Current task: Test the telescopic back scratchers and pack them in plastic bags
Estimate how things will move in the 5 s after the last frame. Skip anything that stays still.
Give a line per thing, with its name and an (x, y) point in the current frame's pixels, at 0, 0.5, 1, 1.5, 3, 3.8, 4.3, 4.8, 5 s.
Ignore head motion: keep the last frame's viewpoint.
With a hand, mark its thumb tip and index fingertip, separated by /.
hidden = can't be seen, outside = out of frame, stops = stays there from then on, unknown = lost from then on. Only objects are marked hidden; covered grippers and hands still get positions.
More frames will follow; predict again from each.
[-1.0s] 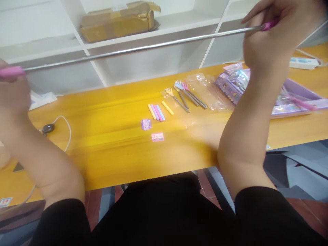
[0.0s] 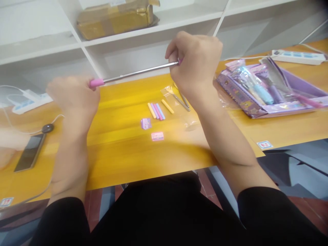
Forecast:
pink telescopic back scratcher: (131, 74) (128, 92) (102, 76) (109, 83) (137, 79) (150, 55) (192, 24) (185, 90) (179, 90)
clear plastic bag: (211, 91) (211, 91) (211, 91) hidden (155, 51) (134, 86) (58, 58) (8, 53) (40, 83)
left hand: (90, 84)/(94, 88) (116, 95)/(112, 105) (100, 86)/(89, 100) (107, 91)/(95, 103) (136, 92)/(141, 99) (158, 104)/(140, 109) (99, 62)/(95, 85) (62, 76)/(82, 87) (76, 95)/(85, 93)
right hand: (181, 63)/(167, 59) (145, 89)/(135, 85) (198, 90)/(208, 79) unknown

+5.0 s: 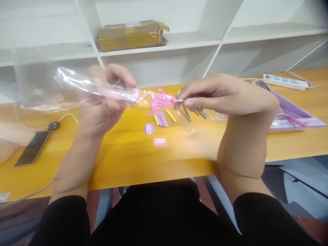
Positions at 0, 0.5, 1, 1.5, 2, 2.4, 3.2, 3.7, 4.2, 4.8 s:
pink telescopic back scratcher: (187, 101) (186, 99) (183, 92) (179, 74) (176, 79) (173, 79) (157, 83) (146, 77) (141, 92) (136, 93)
clear plastic bag: (82, 85) (100, 96) (100, 93) (115, 72) (118, 65) (123, 69) (105, 79) (90, 76) (107, 88) (125, 92)
left hand: (117, 98)/(113, 96) (129, 115)/(121, 104) (140, 109)/(121, 103) (122, 74)/(128, 60) (125, 72)/(122, 61) (137, 75)/(133, 69) (123, 66)/(128, 68) (109, 62)/(118, 60) (138, 81)/(146, 82) (145, 86)/(151, 90)
right hand: (182, 107)/(180, 111) (184, 107)/(180, 111) (178, 99)/(173, 91) (177, 85)/(163, 75) (172, 96)/(157, 77) (171, 91)/(158, 77) (165, 91)/(163, 84) (167, 90)/(160, 91) (159, 100)/(156, 100) (163, 103)/(176, 106)

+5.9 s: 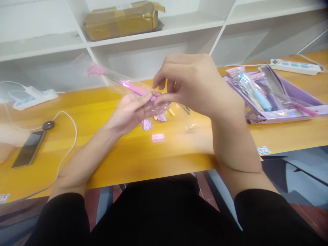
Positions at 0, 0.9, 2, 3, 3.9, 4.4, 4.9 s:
pink telescopic back scratcher: (125, 83) (135, 95) (131, 86) (123, 86) (136, 80) (175, 84) (162, 88)
clear plastic bag: (122, 82) (130, 92) (125, 81) (115, 85) (105, 71) (99, 77) hidden
left hand: (157, 88)/(159, 98) (146, 84)/(140, 97) (150, 84)/(143, 93) (137, 74)/(141, 86) (104, 54)/(118, 72) (68, 60)/(98, 73) unknown
right hand: (150, 96)/(159, 93) (146, 111)/(150, 113) (147, 100)/(166, 107) (153, 94)/(159, 94) (161, 91)/(164, 93) (200, 85)/(203, 89) (195, 86)/(196, 91)

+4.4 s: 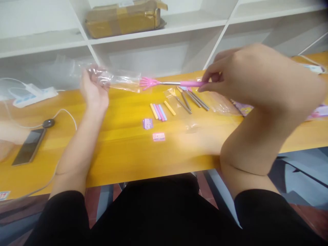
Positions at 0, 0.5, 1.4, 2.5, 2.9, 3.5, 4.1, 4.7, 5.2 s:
pink telescopic back scratcher: (177, 83) (164, 87) (145, 87) (136, 60) (137, 55) (144, 57) (141, 63) (144, 69) (145, 82)
clear plastic bag: (100, 75) hidden hidden (140, 101) stops
right hand: (203, 84)/(206, 89) (197, 85)/(198, 91) (152, 84)/(146, 82) (209, 58)/(210, 64) (221, 54)/(220, 57) (227, 52)/(223, 52) (204, 64)/(205, 67) (187, 66)/(192, 71) (170, 72)/(164, 76)

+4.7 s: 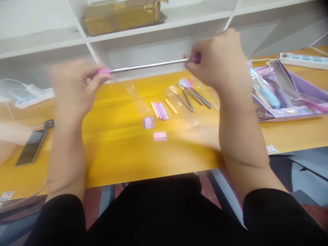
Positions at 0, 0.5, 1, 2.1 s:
pink telescopic back scratcher: (143, 66) (144, 80) (138, 82) (141, 94)
left hand: (112, 71)/(107, 73) (139, 80)/(132, 85) (130, 81)/(122, 89) (132, 97)/(136, 97)
right hand: (189, 61)/(195, 67) (171, 68)/(165, 72) (157, 81)/(153, 83) (156, 90)/(153, 93)

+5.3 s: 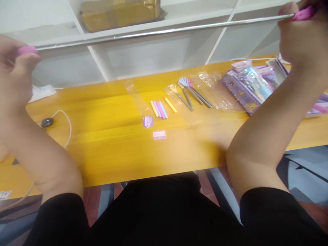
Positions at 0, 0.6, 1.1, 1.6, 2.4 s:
pink telescopic back scratcher: hidden hidden hidden (159, 46) (143, 88)

